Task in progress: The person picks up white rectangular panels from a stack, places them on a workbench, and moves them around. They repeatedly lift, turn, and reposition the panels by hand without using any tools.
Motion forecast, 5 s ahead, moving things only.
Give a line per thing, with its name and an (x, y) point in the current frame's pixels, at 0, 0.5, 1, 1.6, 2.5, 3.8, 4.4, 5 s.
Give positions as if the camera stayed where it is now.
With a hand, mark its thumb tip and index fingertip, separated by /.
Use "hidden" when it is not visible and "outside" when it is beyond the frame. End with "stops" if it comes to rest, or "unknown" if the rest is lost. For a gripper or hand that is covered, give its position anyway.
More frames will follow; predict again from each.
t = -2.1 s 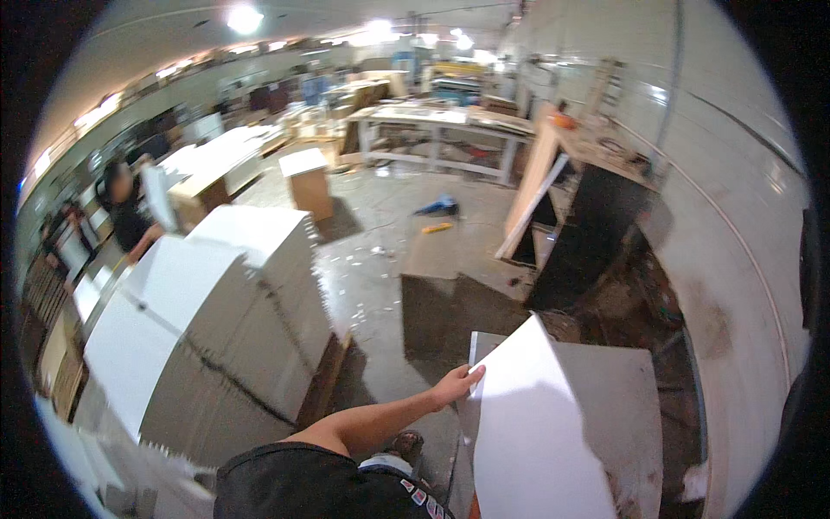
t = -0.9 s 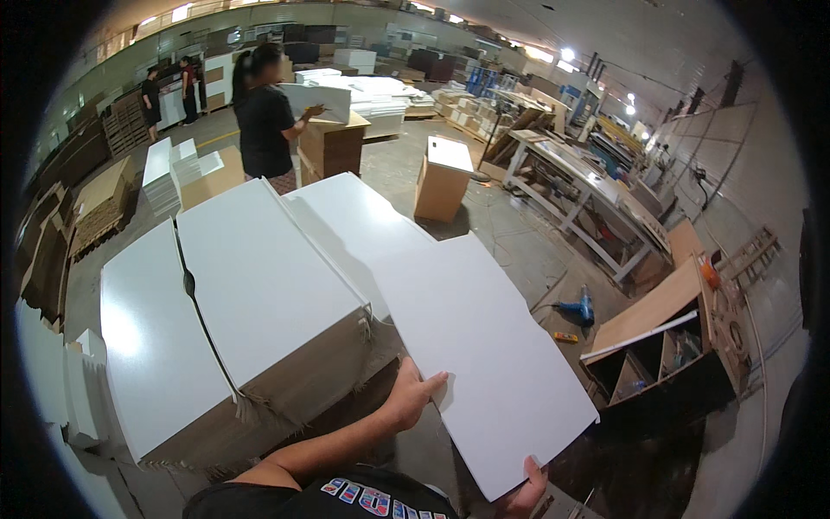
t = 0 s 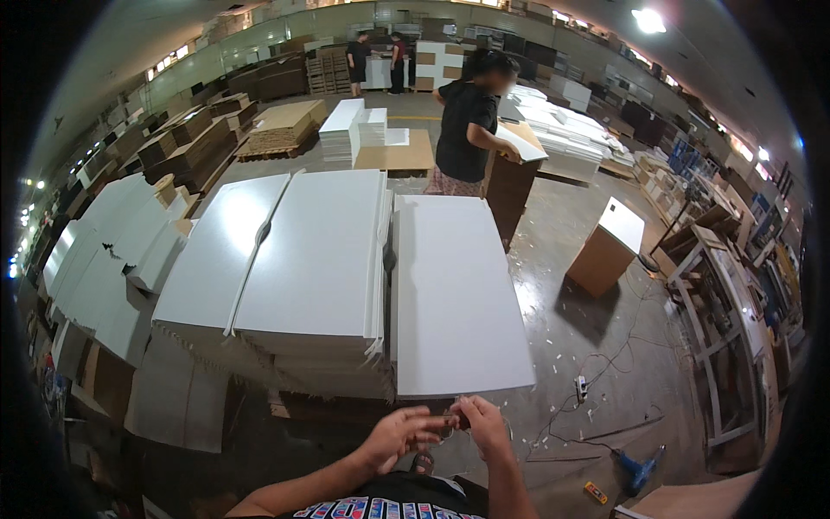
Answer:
white notched panel: (456, 291) (456, 283) (452, 275) (454, 255) (454, 255) hidden hidden hidden
white notched panel: (91, 221) (91, 221) (91, 221) (91, 221) (91, 221) (50, 257) (40, 316) hidden
left hand: (422, 418)/(426, 412) (431, 386)/(436, 387) (422, 356)/(427, 358) (387, 431)/(399, 437) (79, 405)/(81, 396) (43, 308)/(49, 307) (37, 359)/(45, 356) unknown
right hand: (464, 400)/(455, 408) (495, 377)/(486, 388) (494, 354)/(484, 366) (429, 397)/(433, 390) (95, 343)/(93, 330) (82, 247)/(88, 242) (53, 297)/(55, 302) (88, 443)/(97, 447)

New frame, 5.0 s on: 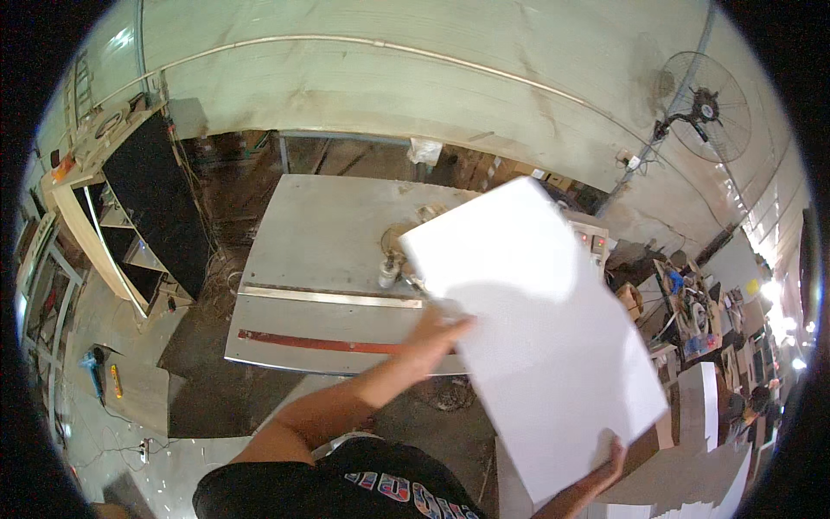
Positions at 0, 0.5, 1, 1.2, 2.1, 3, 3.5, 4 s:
white notched panel: (538, 331) (379, 350) (372, 340) (369, 340) (460, 363) (437, 357) (409, 354) (377, 349)
left hand: (472, 329)/(463, 320) (330, 365)/(330, 367) (294, 321)/(273, 307) (294, 320)/(272, 306) (396, 355)/(372, 349) (367, 352)/(346, 349) (335, 334)/(317, 330) (369, 356)/(350, 343)
right hand: (617, 442)/(609, 429) (472, 378)/(468, 374) (447, 371)/(445, 366) (440, 384)/(437, 383) (531, 397)/(545, 383) (516, 387)/(528, 375) (488, 389)/(505, 377) (467, 382)/(486, 372)

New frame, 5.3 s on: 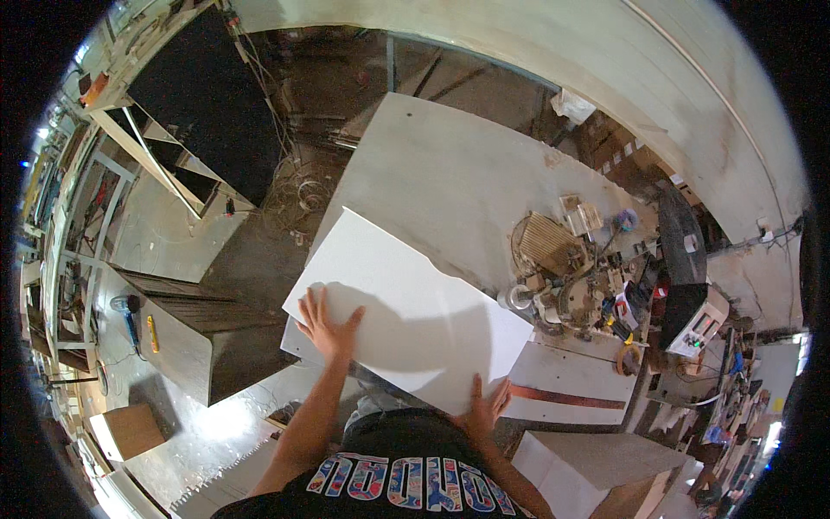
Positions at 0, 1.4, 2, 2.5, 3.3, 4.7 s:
white notched panel: (409, 315) (409, 319) (476, 361) (475, 372) (469, 378) (518, 387)
left hand: (360, 311)/(323, 290) (270, 294)/(281, 287) (345, 320)/(346, 291) (327, 310)/(350, 311) (323, 311)/(352, 311) (337, 317)/(354, 308)
right hand: (442, 409)/(478, 375) (562, 343)/(550, 325) (601, 380)/(597, 366) (602, 385)/(595, 388) (503, 395)/(547, 345) (449, 370)/(512, 310)

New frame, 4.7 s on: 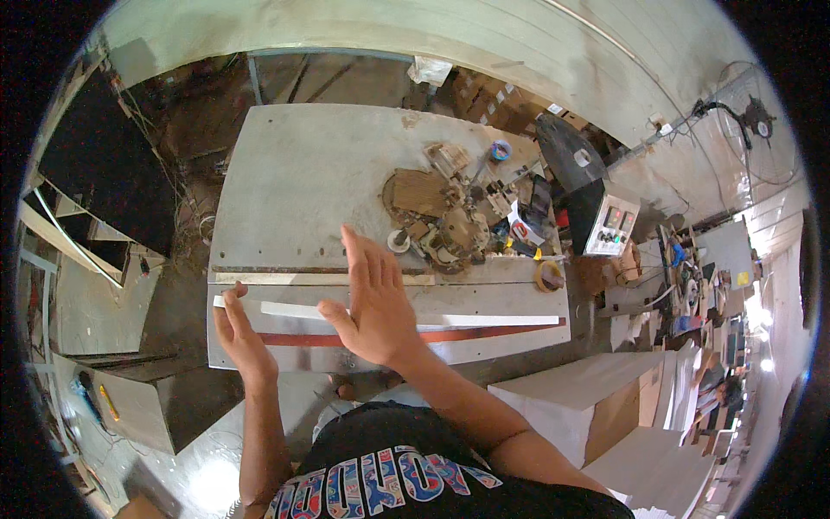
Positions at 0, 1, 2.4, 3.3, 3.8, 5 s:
white notched panel: (418, 320) (547, 423) outside hidden hidden hidden
left hand: (226, 299)/(241, 290) (217, 290)/(234, 280) (314, 486)/(293, 495) unknown
right hand: (318, 305)/(355, 230) (545, 307)/(544, 277) (345, 478)/(322, 473) unknown

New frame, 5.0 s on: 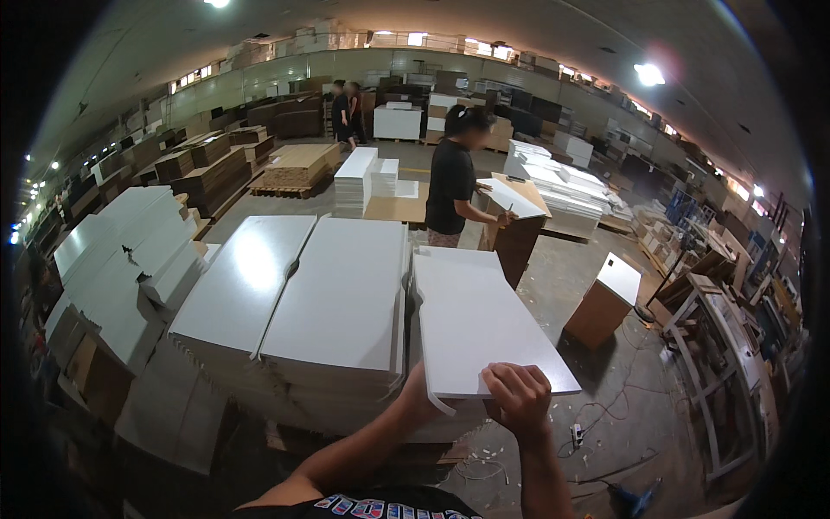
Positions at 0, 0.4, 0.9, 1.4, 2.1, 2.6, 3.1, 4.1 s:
white notched panel: (480, 322) (469, 305) (458, 308) (468, 309) (415, 356) (172, 291) hidden hidden
left hand: (460, 372)/(472, 359) (402, 397)/(432, 395) (441, 449)/(447, 445) (454, 397)/(457, 398) (436, 439)/(451, 439) (248, 499)/(257, 498) outside outside
right hand: (492, 382)/(490, 375) (481, 386)/(473, 372) (469, 413)/(476, 387) (487, 399)/(484, 378) (491, 391)/(489, 378) (309, 470)/(310, 465) (169, 518)/(161, 509) unknown

